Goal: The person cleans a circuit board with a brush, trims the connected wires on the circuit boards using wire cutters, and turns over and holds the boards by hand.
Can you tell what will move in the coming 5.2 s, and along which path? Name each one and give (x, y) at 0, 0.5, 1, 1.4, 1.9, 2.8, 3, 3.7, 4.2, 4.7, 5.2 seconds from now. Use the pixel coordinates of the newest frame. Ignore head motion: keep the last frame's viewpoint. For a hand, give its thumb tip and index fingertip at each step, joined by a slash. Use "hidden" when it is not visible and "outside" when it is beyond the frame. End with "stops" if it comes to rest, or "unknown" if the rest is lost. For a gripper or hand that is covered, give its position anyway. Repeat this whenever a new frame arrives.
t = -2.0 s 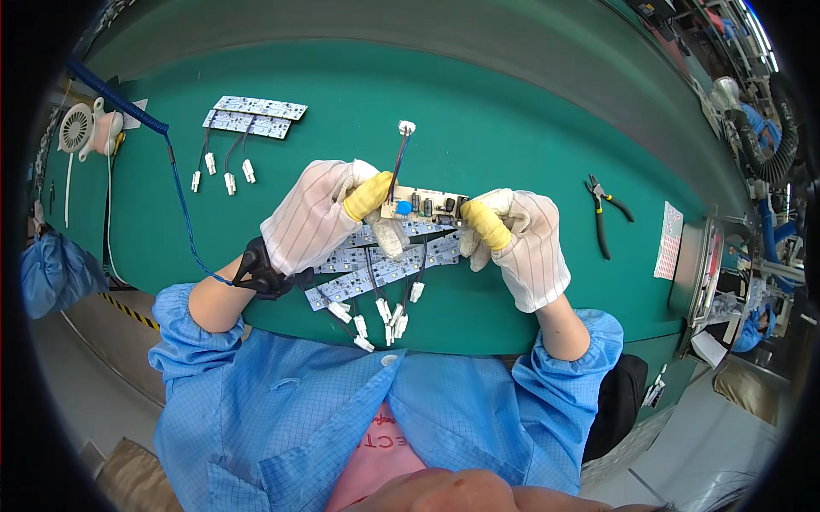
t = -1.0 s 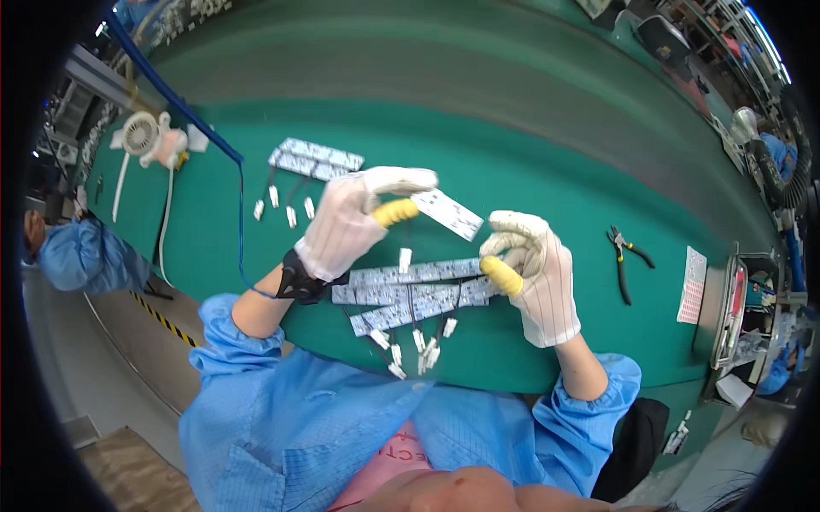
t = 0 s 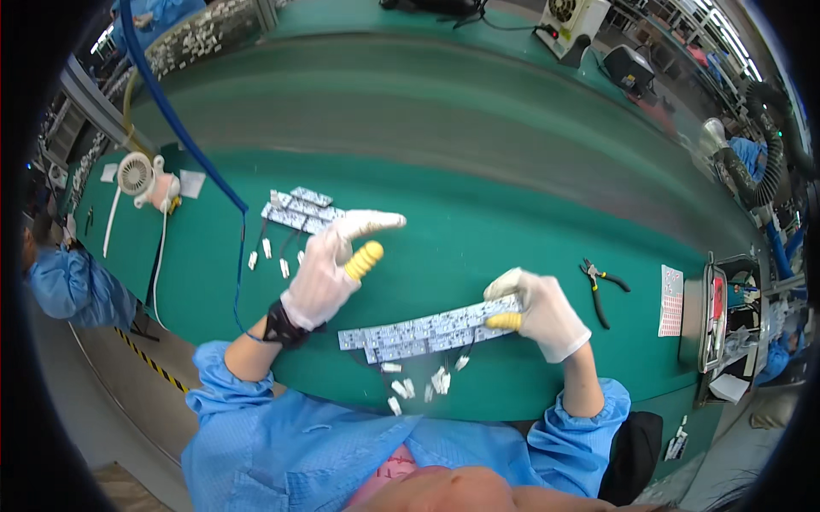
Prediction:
long white circuit board with wires: (442, 321) (455, 288) (447, 289) (456, 290) stops
long white circuit board with wires: (442, 340) (445, 318) stops
long white circuit board with wires: (410, 335) (417, 309) stops
left hand: (390, 249)/(398, 225) (384, 249)/(395, 225) (403, 268)/(406, 245) (401, 267)/(409, 247) (405, 271)/(409, 248) (412, 310)/(426, 285) (407, 305)/(420, 284) (409, 303)/(419, 288) (402, 279)/(416, 267) (351, 226)/(359, 195) (303, 205)/(315, 198)
right hand: (487, 320)/(495, 298) (503, 314)/(505, 257) (470, 334)/(461, 285) (468, 329)/(466, 288) (480, 299)/(474, 280) (481, 300)/(475, 284) (481, 301)/(474, 284) (481, 299)/(474, 284) (491, 294)/(481, 287) stops

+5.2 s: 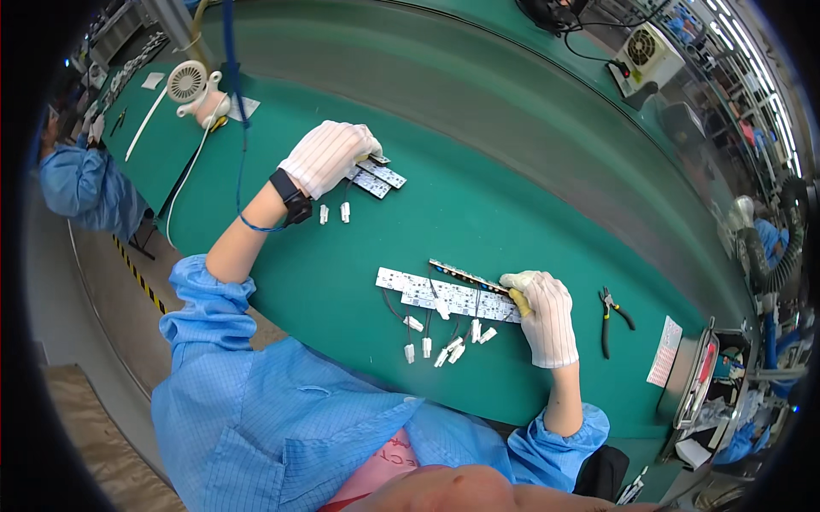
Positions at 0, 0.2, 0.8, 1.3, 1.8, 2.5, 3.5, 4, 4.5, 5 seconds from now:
small circuit board with wire connector: (373, 156) (354, 160) (342, 159) stops
long white circuit board with wires: (480, 282) (481, 280) (494, 283) (482, 269) (501, 257) stops
left hand: (358, 158)/(371, 155) (338, 158)/(354, 154) (471, 284)/(487, 246) (457, 252)/(474, 246) (454, 247)/(460, 217) (446, 258)/(441, 226) (440, 234)/(438, 226) stops
right hand: (515, 292)/(510, 283) (516, 292)/(513, 284) (523, 294)/(521, 282) (502, 303)/(517, 269) (568, 282)/(560, 264) (578, 278)/(560, 267) stops

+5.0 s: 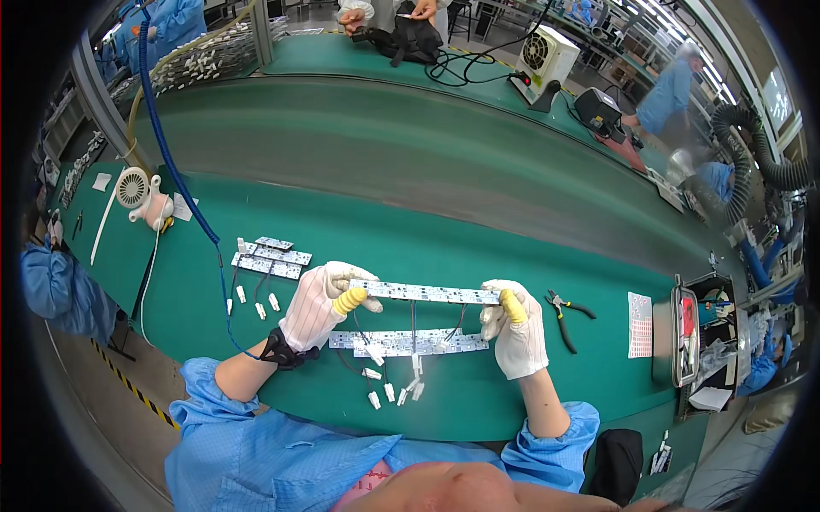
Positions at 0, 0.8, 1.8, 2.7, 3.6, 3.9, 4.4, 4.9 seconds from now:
long white circuit board with wires: (425, 293) (426, 295) (434, 296) (431, 291) (428, 291) (424, 290) (400, 360) (414, 416)
left hand: (367, 288)/(367, 280) (367, 292)/(366, 281) (377, 309)/(377, 275) (361, 290)/(363, 264) (364, 288)/(367, 277) (345, 272)/(357, 271) (288, 331)/(314, 328) (319, 391)/(342, 380)
right hand: (506, 289)/(487, 288) (506, 289)/(486, 288) (517, 293)/(505, 281) (517, 296)/(492, 277) (515, 296)/(487, 282) (515, 302)/(482, 289) (547, 331)/(580, 292) (560, 323)/(579, 300)

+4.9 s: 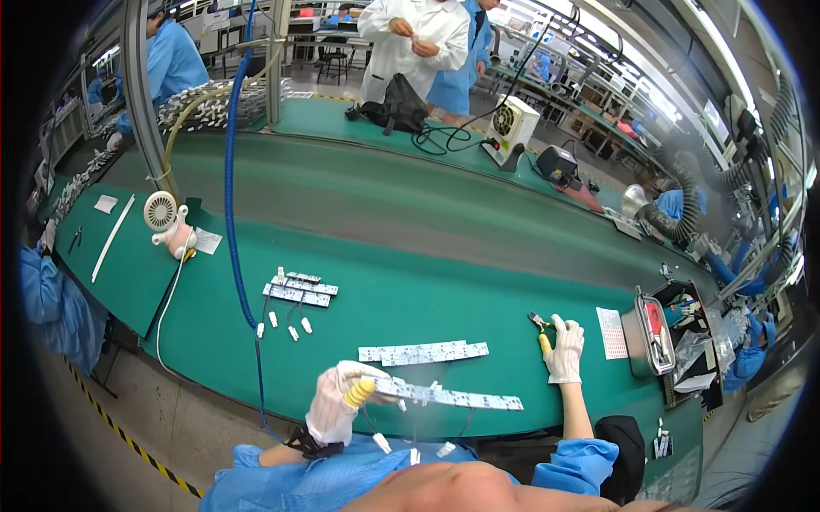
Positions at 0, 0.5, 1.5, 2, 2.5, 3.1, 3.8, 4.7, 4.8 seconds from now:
long white circuit board with wires: (447, 397) (463, 402) (487, 428) (539, 422) (558, 421) (498, 394) (431, 310) (442, 316) (442, 316)
black and yellow wire cutters: (543, 332) (553, 329) (557, 325) (547, 330) (548, 331) (559, 330) (528, 293) (498, 288) (498, 288)
left hand: (370, 380)/(380, 380) (395, 385)/(398, 376) (415, 406)/(418, 399) (479, 403)/(478, 396) (505, 401)/(504, 395) (428, 370)/(431, 370) (366, 291)/(366, 287) (381, 293)/(385, 294) (381, 294)/(386, 294)
right hand: (543, 340)/(556, 318) (551, 335)/(561, 321) (551, 329)/(561, 318) (536, 331)/(550, 319) (535, 331)/(546, 322) (548, 334)/(559, 322) (520, 311)/(523, 297) (486, 305)/(490, 289) (486, 305)/(491, 289)

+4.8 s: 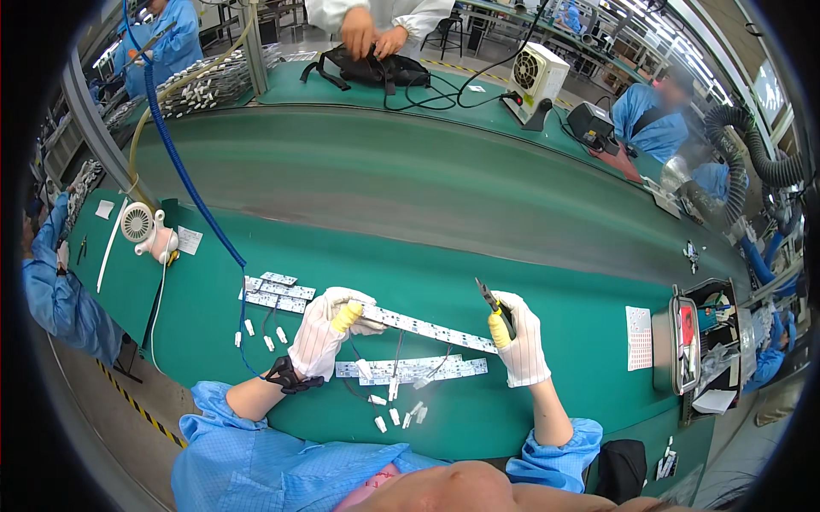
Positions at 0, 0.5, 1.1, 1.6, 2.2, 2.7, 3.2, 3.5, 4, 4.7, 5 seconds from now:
black and yellow wire cutters: (496, 307) (495, 307) (495, 308) (492, 308) (507, 299) (484, 312) (499, 307) (507, 297) (514, 296) (523, 315) (509, 329)
left hand: (354, 306)/(363, 302) (354, 308)/(362, 304) (356, 309)/(364, 307) (358, 308)/(368, 307) (358, 307)/(370, 310) (365, 310)/(375, 312) (355, 305)/(368, 300) (369, 318)/(375, 296) (375, 323)/(381, 300) (340, 297)/(359, 292) (343, 293)/(361, 288)
right hand: (486, 316)/(494, 294) (485, 318)/(492, 296) (484, 317)/(491, 297) (485, 318)/(491, 297) (503, 309)/(505, 295) (479, 322)/(483, 307) (498, 320)/(481, 316) (502, 317)/(489, 305) (503, 316)/(495, 300) (519, 337)/(509, 314) (498, 353)/(508, 316)

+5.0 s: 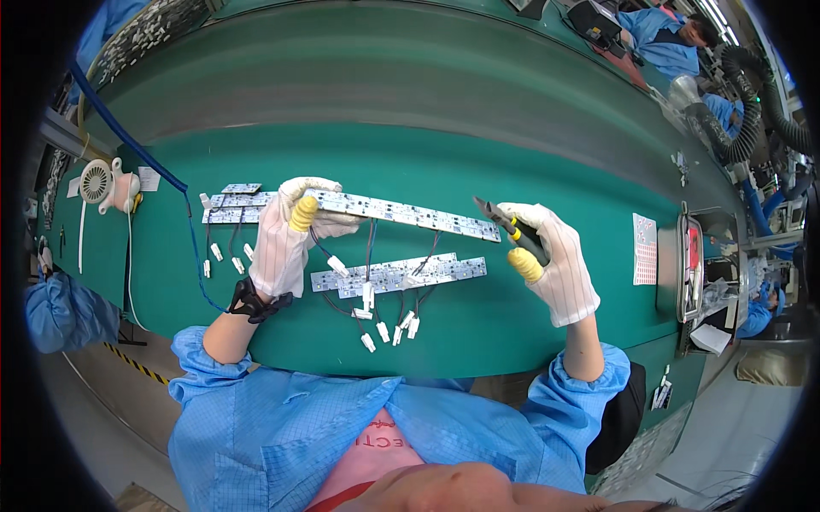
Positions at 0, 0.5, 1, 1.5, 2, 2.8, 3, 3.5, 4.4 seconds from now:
long white circuit board with wires: (406, 214) (410, 225) (407, 229) (412, 240) (407, 242) (406, 218) (406, 221) (391, 231) (396, 237)
black and yellow wire cutters: (510, 227) (486, 213) (469, 246) (481, 256) (478, 257) (490, 228) (495, 227) (474, 247) (469, 248)
left hand: (306, 193)/(330, 186) (320, 206)/(341, 199) (327, 212)/(343, 204) (329, 211)/(349, 208) (325, 208)/(347, 208) (324, 200)/(336, 191) (322, 198)/(340, 193) (314, 205)/(337, 200) (323, 209)/(340, 205)
right hand: (497, 256)/(508, 212) (479, 234)/(487, 199) (461, 267)/(467, 230) (471, 278)/(479, 241) (468, 274)/(475, 238) (482, 250)/(489, 219) (485, 253)/(495, 212) (475, 268)/(480, 225) (471, 268)/(474, 232)

